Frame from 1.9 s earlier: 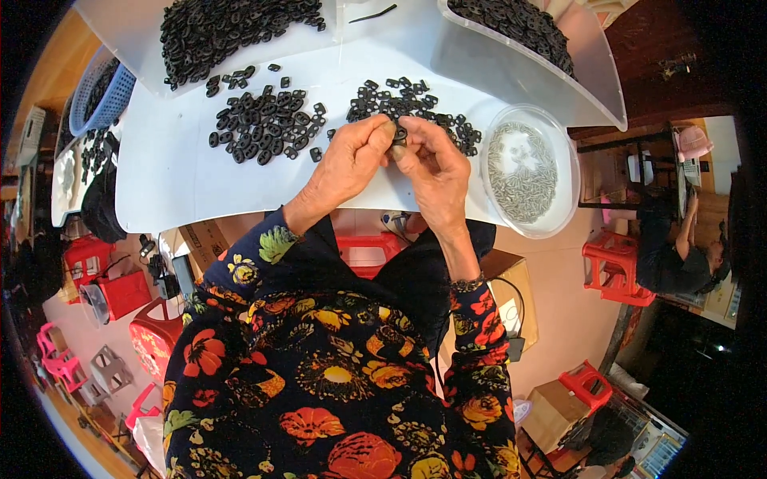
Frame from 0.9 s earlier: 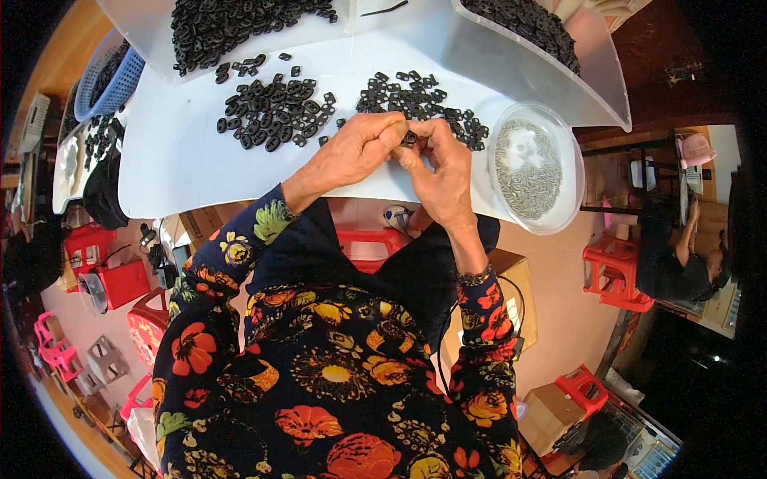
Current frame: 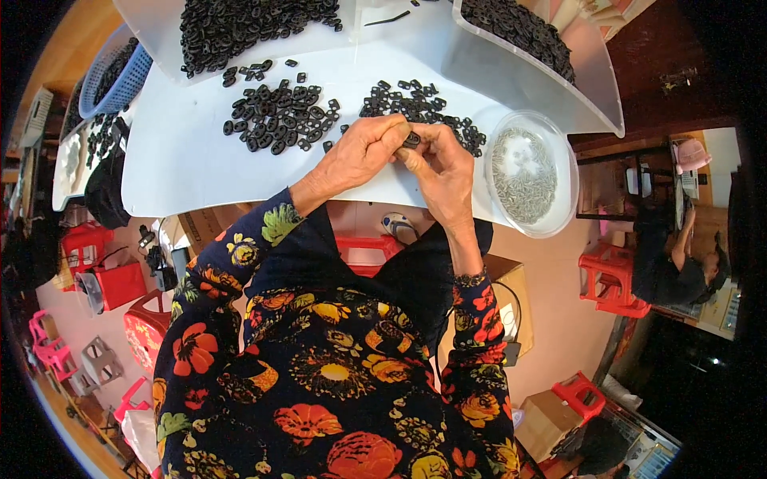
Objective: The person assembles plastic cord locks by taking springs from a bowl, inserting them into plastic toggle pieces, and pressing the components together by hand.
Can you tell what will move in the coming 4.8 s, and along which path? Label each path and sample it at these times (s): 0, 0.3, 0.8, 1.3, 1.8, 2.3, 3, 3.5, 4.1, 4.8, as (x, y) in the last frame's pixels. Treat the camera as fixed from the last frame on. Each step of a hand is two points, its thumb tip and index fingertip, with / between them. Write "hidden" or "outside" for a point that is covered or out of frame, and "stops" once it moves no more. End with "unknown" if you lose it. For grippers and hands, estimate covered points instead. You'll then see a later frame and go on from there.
black oval plastic cord lock: (411, 140) (409, 132) (409, 134) (413, 137) (457, 92) hidden hidden hidden hidden hidden
small black plastic toggle insert: (333, 104) (333, 104) (333, 104) (333, 104) (333, 104) (333, 104) (350, 101) (391, 132) (387, 147) (391, 151)
left hand: (406, 128)/(395, 144) (404, 122)/(393, 140) (404, 124)/(397, 142) (410, 126)/(405, 142) (406, 137)/(394, 145) (406, 165)/(390, 171) (400, 165)/(393, 175) (386, 137)/(392, 141) (380, 143)/(388, 145) (382, 150)/(389, 148)
right hand: (401, 151)/(409, 135) (414, 139)/(413, 121) (418, 136)/(412, 121) (421, 136)/(416, 122) (470, 93)/(468, 78) (365, 86)/(361, 76) (364, 105)/(364, 98) (402, 135)/(402, 129) (508, 140)/(505, 133) (528, 151)/(527, 149)

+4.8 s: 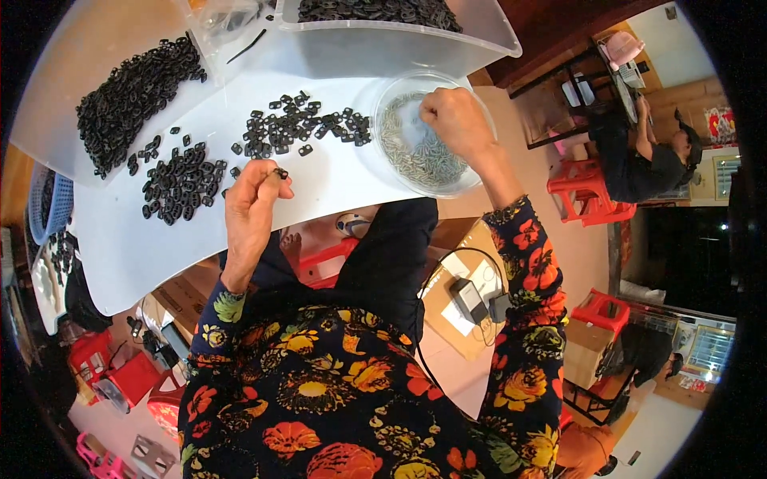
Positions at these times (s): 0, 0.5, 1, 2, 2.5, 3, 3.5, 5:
small metal spring: hidden (378, 107) (300, 167) (296, 172) (284, 163) (277, 164) hidden hidden
left hand: (275, 175)/(282, 171) (275, 177)/(282, 174) (280, 182)/(286, 186) (284, 183)/(291, 183) (277, 178)/(280, 173) (275, 176)/(277, 172) (276, 174)/(279, 171) (238, 135)/(252, 140)
right hand: (431, 111)/(429, 109) (386, 110)/(380, 104) (304, 167)/(300, 161) (296, 166)/(295, 167) (282, 148)/(287, 160) (280, 157)/(282, 163) (281, 158)/(284, 162) (287, 160)/(279, 151)

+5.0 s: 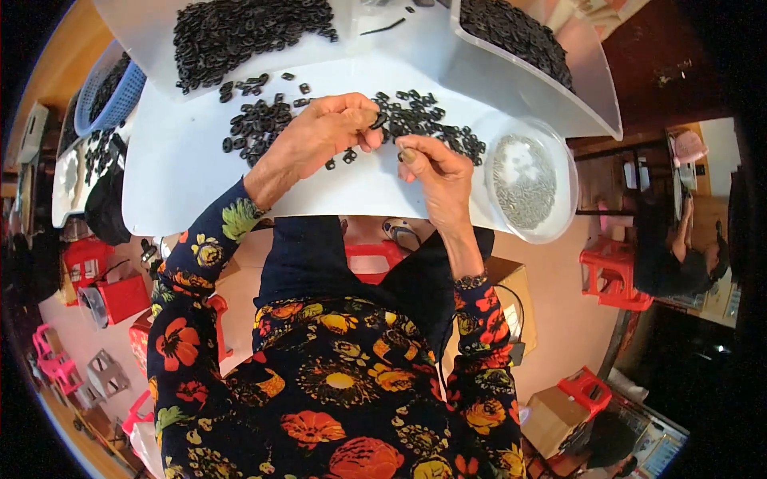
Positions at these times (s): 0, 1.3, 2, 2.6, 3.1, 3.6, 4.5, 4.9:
small black plastic toggle insert: (401, 156) (407, 147) (410, 138) (410, 147) (415, 145) (414, 142) hidden hidden
black oval cord lock shell: (378, 121) (406, 131) (412, 130) (415, 142) (416, 139) (415, 138) (413, 145) (414, 146)
left hand: (367, 110)/(377, 120) (397, 130)/(395, 139) (404, 129)/(396, 146) (409, 132)/(400, 147) (410, 134)/(399, 141) (409, 131)/(398, 143) (411, 134)/(393, 145) (413, 137)/(394, 148)
right hand: (405, 153)/(400, 142) (408, 149)/(415, 125) (410, 148)/(418, 124) (400, 158)/(411, 136) (411, 154)/(418, 123) (410, 151)/(418, 124) (401, 154)/(412, 143) (403, 154)/(417, 144)

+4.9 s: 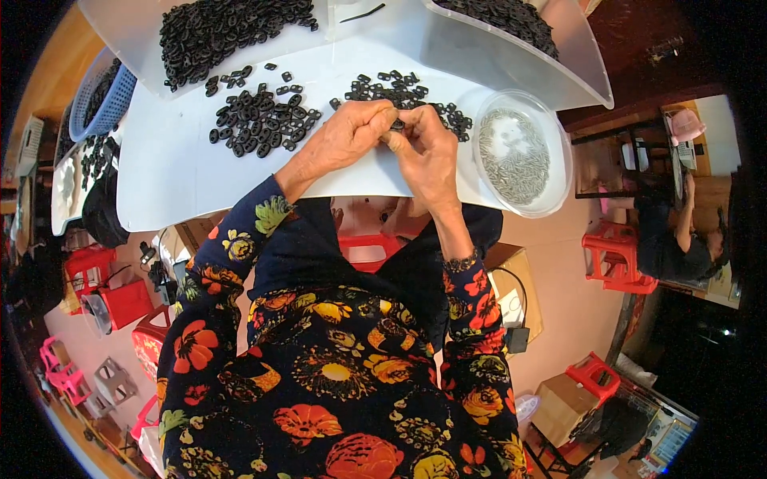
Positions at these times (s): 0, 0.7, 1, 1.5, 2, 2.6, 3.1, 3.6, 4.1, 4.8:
small black plastic toggle insert: (295, 101) (295, 101) (295, 101) (295, 101) (295, 101) (299, 95) (302, 91) (346, 120) (366, 130) (359, 135)
left hand: (394, 114)/(376, 129) (395, 104)/(383, 124) (397, 102)/(391, 127) (398, 111)/(393, 128) (387, 145)/(369, 158) (388, 155)/(383, 163) (383, 151)/(381, 161) (341, 125)/(354, 139) (363, 131)/(371, 145) (355, 137)/(364, 147)
right hand: (386, 133)/(400, 123) (392, 126)/(399, 117) (410, 113)/(399, 107) (410, 117)/(405, 106) (515, 10)/(509, 0) (314, 88)/(312, 77) (318, 88)/(312, 81) (354, 117)/(351, 114) (374, 117)/(369, 116) (441, 119)/(440, 122)

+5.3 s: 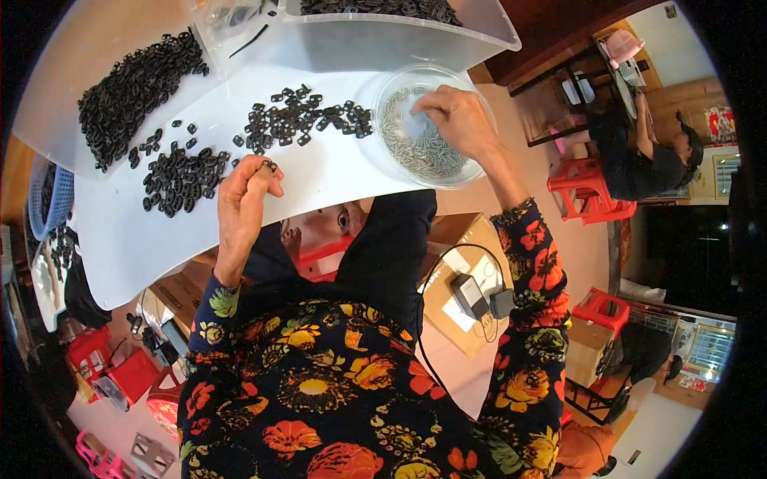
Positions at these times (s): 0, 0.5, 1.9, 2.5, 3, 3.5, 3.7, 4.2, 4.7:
small metal spring: hidden hidden (303, 151) (285, 156) (278, 159) (276, 158) (275, 157) (280, 158) hidden
right hand: (434, 109)/(425, 104) (432, 110)/(432, 109) (305, 155)/(302, 150) (290, 154)/(285, 144) (283, 152)/(281, 147) (279, 153)/(285, 159) stops

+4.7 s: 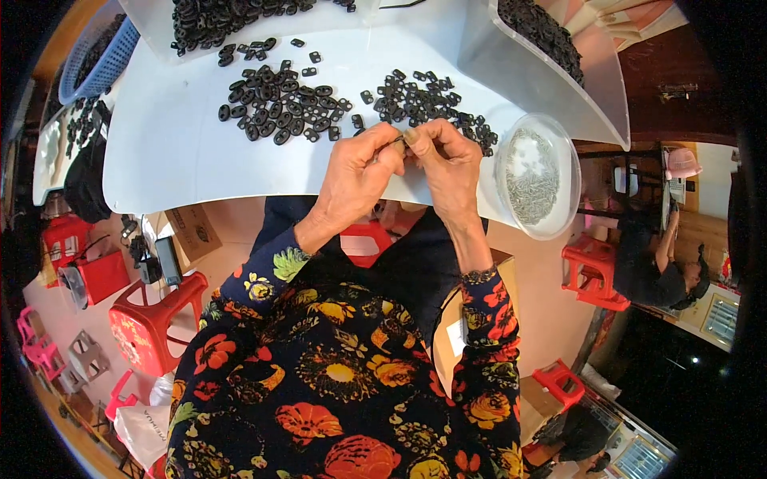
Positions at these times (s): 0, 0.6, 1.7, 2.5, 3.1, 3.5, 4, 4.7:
small black plastic toggle insert: (401, 139) (423, 148) (418, 147) (413, 139) (405, 143) (405, 145) (408, 141) (416, 137)
black oval cord lock shell: hidden hidden (360, 86) (415, 123) (413, 129) (414, 130) (415, 133) (419, 128)
left hand: (395, 148)/(397, 155) (323, 115)/(330, 107) (349, 89)/(358, 79) (405, 120)/(409, 130) (404, 127)/(389, 138) (406, 129)/(386, 135) (409, 125)/(397, 138) (413, 128)/(401, 143)
right hand: (410, 132)/(410, 141) (420, 146)/(420, 140) (417, 146)/(416, 140) (416, 144)/(426, 122) (404, 149)/(416, 123) (406, 147)/(416, 123) (408, 147)/(417, 123) (410, 147)/(424, 119)

